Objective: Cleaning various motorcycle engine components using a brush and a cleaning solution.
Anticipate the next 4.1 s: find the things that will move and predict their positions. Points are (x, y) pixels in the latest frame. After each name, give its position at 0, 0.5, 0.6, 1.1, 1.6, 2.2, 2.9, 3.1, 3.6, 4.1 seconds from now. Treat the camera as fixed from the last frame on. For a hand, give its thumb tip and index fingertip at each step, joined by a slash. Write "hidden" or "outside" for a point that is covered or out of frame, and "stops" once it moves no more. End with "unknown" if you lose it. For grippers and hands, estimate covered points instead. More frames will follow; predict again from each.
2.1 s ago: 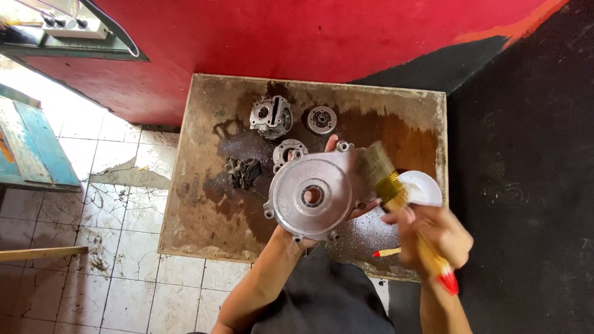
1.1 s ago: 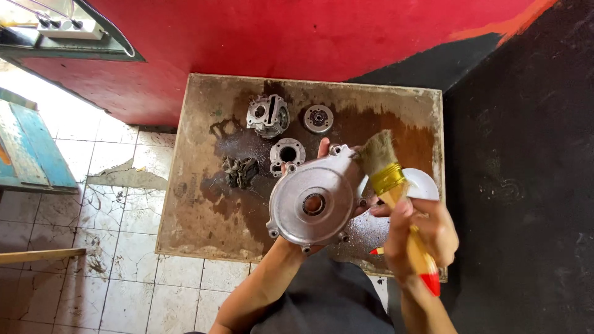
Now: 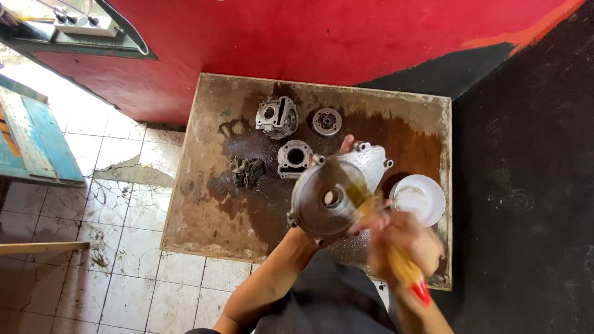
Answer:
silver engine case cover: (336, 194) (340, 191) (338, 191) (339, 194) (335, 191) (328, 185) (327, 183) (325, 182) (326, 186) (335, 190)
large paintbrush with red-tipped wooden handle: (379, 227) (347, 252) (383, 213) (351, 255) (377, 250) (374, 256) (373, 265) (368, 265) (399, 223) (358, 247)
left hand: (364, 198)/(354, 140) (326, 180)/(358, 150) (322, 174)/(358, 147) (353, 192)/(363, 148) (317, 169)/(345, 141) (320, 163)/(346, 139) (286, 211)/(308, 190) (283, 214)/(305, 192) (312, 179)/(336, 155) (329, 166)/(353, 142)
right hand: (376, 217)/(370, 216) (352, 243)/(360, 247) (373, 220)/(373, 224) (359, 258)/(357, 250) (381, 239)/(385, 245) (381, 243)/(389, 253) (371, 260)/(381, 260) (377, 253)/(382, 256) (390, 229)/(398, 233) (360, 245)/(359, 243)

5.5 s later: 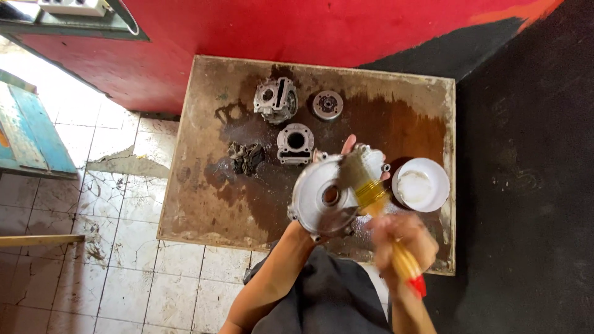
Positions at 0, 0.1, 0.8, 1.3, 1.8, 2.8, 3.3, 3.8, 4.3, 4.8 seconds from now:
silver engine case cover: (335, 192) (337, 189) (340, 196) (342, 189) (347, 190) (348, 195) (352, 192) (346, 191) (351, 188) (338, 178)
large paintbrush with red-tipped wooden handle: (384, 223) (348, 254) (363, 255) (400, 224) (385, 247) (408, 237) (386, 251) (418, 214) (374, 253) (411, 231)
left hand: (316, 157)/(356, 138) (321, 164)/(356, 138) (335, 181)/(363, 141) (346, 168)/(358, 139) (351, 166)/(363, 131) (342, 177)/(363, 135) (342, 172)/(367, 136) (345, 171)/(361, 139) (343, 163)/(360, 129) (334, 147)/(352, 121)
right hand: (383, 224)/(388, 232) (360, 257)/(365, 254) (362, 252)/(372, 250) (404, 223)/(405, 230) (385, 242)/(396, 244) (412, 241)/(412, 245) (398, 240)/(405, 246) (418, 219)/(422, 236) (382, 248)/(390, 250) (407, 231)/(413, 235)

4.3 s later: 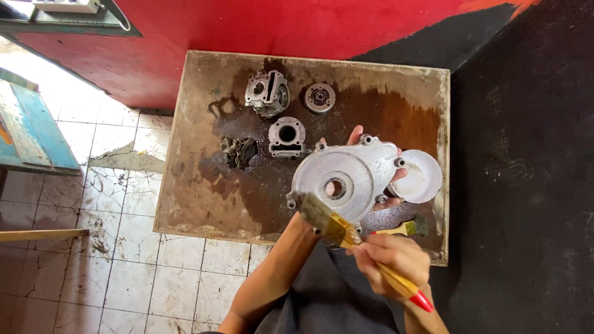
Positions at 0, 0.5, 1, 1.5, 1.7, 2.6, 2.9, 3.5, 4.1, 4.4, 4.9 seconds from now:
silver engine case cover: (341, 185) (327, 175) (331, 176) (328, 176) (323, 173) (332, 166) (347, 177) (336, 195) (322, 206) (324, 199) (327, 197)
large paintbrush with red-tipped wooden handle: (363, 250) (400, 227) (403, 232) (372, 249) (381, 244) (361, 256) (364, 245) (383, 244) (366, 246) (366, 264) (388, 264)
left hand: (332, 160)/(349, 125) (322, 143)/(341, 116) (332, 147)/(346, 116) (311, 146)/(334, 119) (313, 152)/(328, 118) (303, 143)/(328, 110) (312, 148)/(347, 124) (320, 162)/(364, 140) (315, 146)/(356, 140) (330, 141)/(361, 143) (348, 138)/(363, 137)
right hand: (371, 244)/(379, 246) (396, 227)/(402, 231) (397, 237)/(398, 242) (380, 245)/(386, 246) (380, 240)/(386, 244) (365, 238)/(382, 245) (373, 240)/(376, 240) (388, 231)/(398, 239) (368, 235)/(375, 241) (373, 254)/(388, 262) (385, 261)/(400, 267)

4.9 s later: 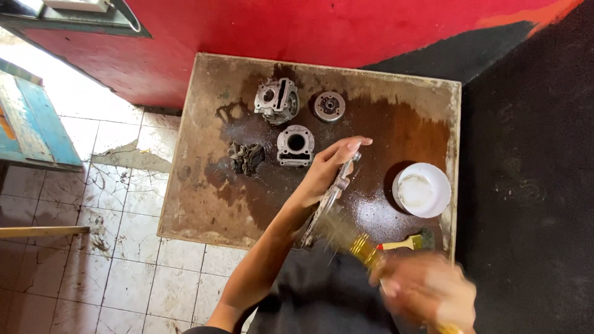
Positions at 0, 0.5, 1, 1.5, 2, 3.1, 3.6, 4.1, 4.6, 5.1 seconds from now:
silver engine case cover: (329, 199) (333, 199) (337, 195) (339, 196) (359, 184) (371, 178) (364, 171) (352, 163) (357, 172) (359, 179)
large paintbrush with red-tipped wooden handle: (390, 271) (424, 246) (387, 292) (411, 252) (426, 219) (406, 204) (381, 224) (368, 244) (407, 212) (407, 215)
left hand: (353, 142)/(367, 141) (361, 145)/(369, 142) (365, 144)/(370, 139) (363, 148)/(356, 141) (330, 145)/(344, 159) (301, 168)/(361, 153) (289, 162)/(338, 142) (286, 163)/(316, 142) (294, 170)/(325, 150) (295, 170)/(330, 154)
right hand: (387, 267)/(402, 274) (404, 260)/(418, 271) (384, 291)/(399, 294) (409, 257)/(420, 260) (420, 219)/(425, 224) (403, 202)/(400, 213) (386, 223)/(390, 233) (384, 237)/(388, 242) (405, 212)/(408, 224) (411, 212)/(402, 224)

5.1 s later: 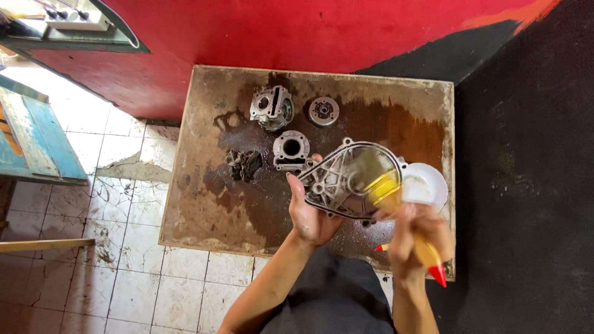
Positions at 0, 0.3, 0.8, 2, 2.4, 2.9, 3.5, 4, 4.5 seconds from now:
large paintbrush with red-tipped wooden handle: (401, 214) (400, 215) (361, 234) (362, 233) (402, 223) (365, 238) (375, 236) (379, 220) (409, 207)
right hand: (404, 211)/(397, 224) (403, 214)/(401, 224) (377, 223)/(380, 236) (380, 227)/(380, 238) (405, 224)/(399, 230) (372, 235)/(378, 231) (378, 225)/(382, 234) (389, 213)/(390, 222) (402, 214)/(402, 220)

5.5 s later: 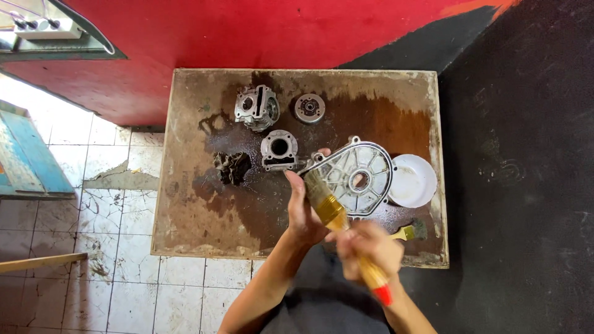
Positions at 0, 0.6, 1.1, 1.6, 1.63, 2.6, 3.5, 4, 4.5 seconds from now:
silver engine case cover: (351, 179) (327, 171) (326, 179) (343, 182) (342, 185) (326, 187) (312, 175) (318, 185) (323, 186)
large paintbrush with red-tipped wooden handle: (345, 236) (353, 239) (393, 210) (372, 224) (387, 215) (378, 223) (339, 234) (380, 201) (340, 231)
left hand: (285, 171)/(329, 161) (272, 175)/(293, 149) (277, 177)/(300, 153) (296, 175)/(321, 156) (298, 175)/(322, 158) (279, 175)/(300, 161) (257, 170)/(280, 152) (267, 172)/(294, 157) (277, 175)/(297, 160)
right hand: (356, 227)/(365, 234) (368, 228)/(371, 239) (388, 210)/(384, 219) (377, 216)/(379, 225) (391, 208)/(392, 218) (380, 216)/(380, 225) (349, 226)/(351, 236) (382, 202)/(379, 211) (345, 223)/(349, 228)

